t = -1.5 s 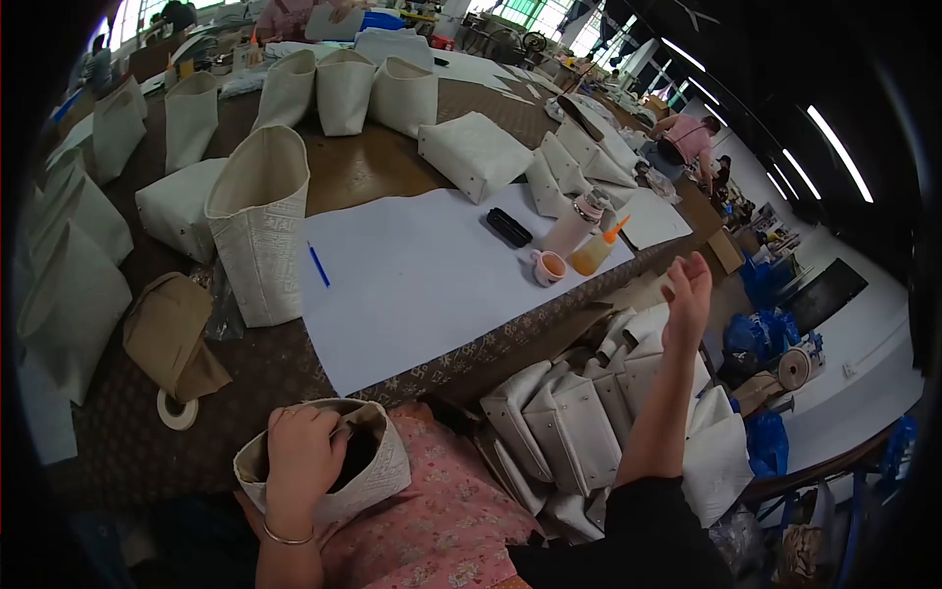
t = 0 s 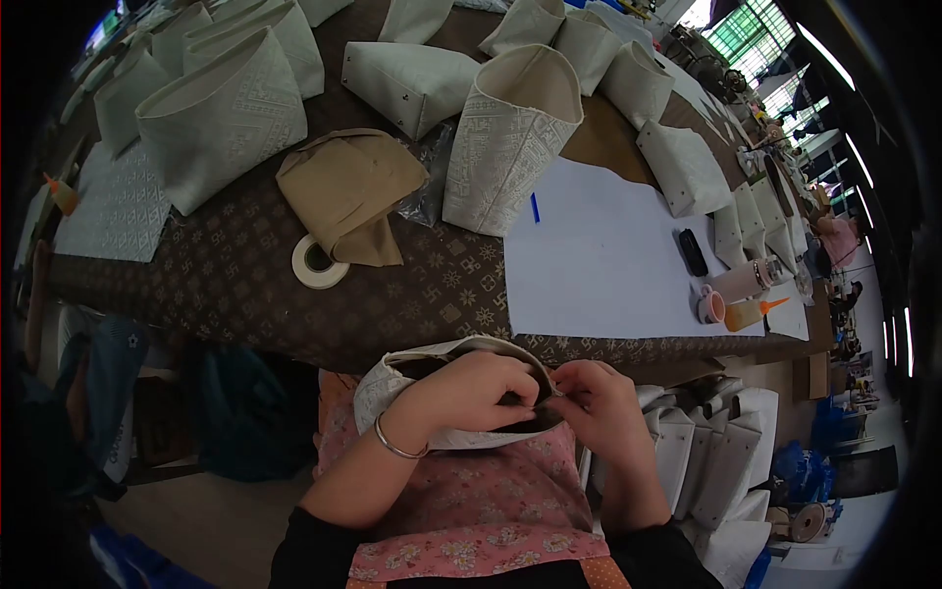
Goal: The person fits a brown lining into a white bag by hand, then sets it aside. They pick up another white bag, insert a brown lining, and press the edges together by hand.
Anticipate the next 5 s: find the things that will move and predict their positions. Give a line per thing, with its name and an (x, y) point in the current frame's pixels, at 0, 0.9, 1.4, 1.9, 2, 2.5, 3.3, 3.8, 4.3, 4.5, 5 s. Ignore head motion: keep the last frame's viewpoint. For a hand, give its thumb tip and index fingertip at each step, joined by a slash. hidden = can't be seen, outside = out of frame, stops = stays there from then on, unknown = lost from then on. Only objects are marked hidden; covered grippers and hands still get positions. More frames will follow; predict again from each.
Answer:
white embossed bag: (442, 420) (454, 433) (463, 430) (463, 430) (463, 431) (467, 428) (455, 413) (445, 413) (438, 407) stops
brown fabric lining: (527, 405) (532, 402) (539, 404) (533, 394) (535, 394) (524, 386) (481, 373) (477, 367) (469, 363) (467, 363) (426, 366)
left hand: (527, 416)/(519, 406) (527, 395)/(524, 382) (502, 407)/(513, 403) (512, 377)/(518, 373) (515, 380)/(521, 378) (508, 366)/(501, 359) (400, 332)/(417, 293) (406, 337)/(433, 328) (407, 319)/(419, 327) (405, 325)/(415, 333) (403, 325)/(405, 336)
right hand: (553, 402)/(558, 374) (563, 390)/(565, 369) (560, 391)/(564, 372) (567, 387)/(577, 379) (568, 386)/(577, 378) (560, 377)/(573, 376) (554, 354)/(563, 350) (550, 345)/(559, 342) (537, 338)/(541, 334) (530, 337)/(530, 331) (446, 353)/(449, 340)

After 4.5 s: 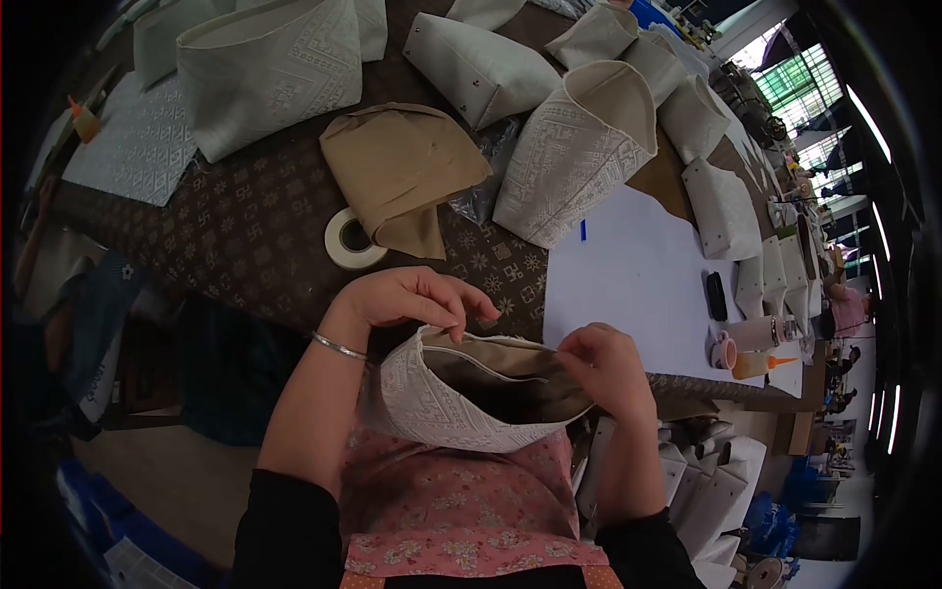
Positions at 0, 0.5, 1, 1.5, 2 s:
brown fabric lining: (500, 377) (459, 374) (465, 366) (473, 358) (502, 365)
left hand: (447, 329)/(456, 339) (445, 329)/(444, 340) (446, 328)/(440, 334) (448, 314)/(439, 321) (448, 314)/(439, 322)
right hand: (564, 359)/(565, 352) (481, 363)/(485, 350) (483, 358)/(489, 349) (498, 352)/(507, 338) (567, 360)/(569, 350)

